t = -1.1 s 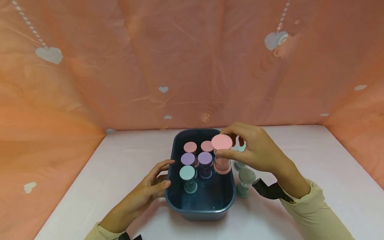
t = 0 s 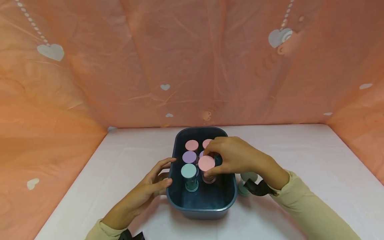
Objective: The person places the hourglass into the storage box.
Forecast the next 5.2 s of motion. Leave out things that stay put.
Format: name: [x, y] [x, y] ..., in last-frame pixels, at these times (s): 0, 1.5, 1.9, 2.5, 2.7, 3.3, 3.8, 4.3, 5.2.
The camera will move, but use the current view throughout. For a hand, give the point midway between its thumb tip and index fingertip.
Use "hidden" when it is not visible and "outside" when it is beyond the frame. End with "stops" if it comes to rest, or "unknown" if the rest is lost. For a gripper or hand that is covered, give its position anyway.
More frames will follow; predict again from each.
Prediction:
pink hourglass: [208, 170] [206, 179] stops
right hand: [203, 169] [202, 175] [200, 174] [223, 156] [233, 152] [242, 152] stops

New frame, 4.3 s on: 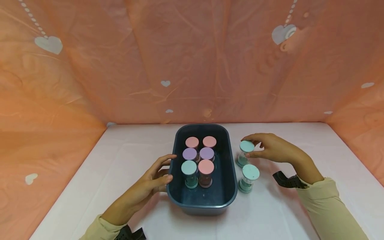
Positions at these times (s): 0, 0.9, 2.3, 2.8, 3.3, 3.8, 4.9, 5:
mint green hourglass: [244, 153] [246, 152] [250, 147] [249, 146] [250, 143] [249, 142] [244, 141] [243, 141]
right hand: [242, 150] [243, 148] [248, 141] [248, 139] [249, 137] [250, 135] [242, 134] [240, 134]

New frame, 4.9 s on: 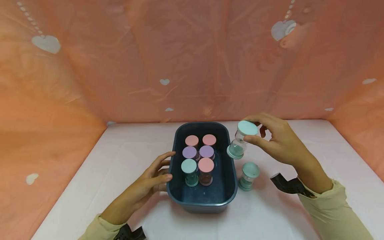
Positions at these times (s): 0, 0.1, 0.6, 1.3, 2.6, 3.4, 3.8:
mint green hourglass: [241, 140] [240, 140] [227, 145] [203, 162] [190, 185] [188, 186] [189, 189]
right hand: [242, 132] [239, 132] [225, 136] [197, 157] [184, 185] [183, 188] [183, 188]

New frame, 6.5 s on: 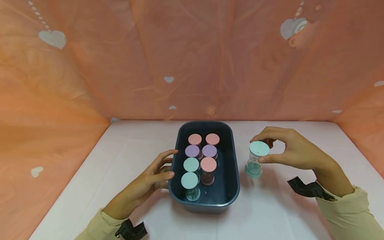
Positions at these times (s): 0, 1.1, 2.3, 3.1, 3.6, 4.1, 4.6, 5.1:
mint green hourglass: [256, 159] [256, 148] [212, 186] [209, 190] [207, 187] stops
left hand: [174, 162] [174, 161] [174, 161] [174, 161] [174, 161] [174, 161] [173, 162] [168, 157]
right hand: [254, 153] [255, 139] [205, 185] [203, 185] [205, 184] [216, 170] [224, 160] [240, 140]

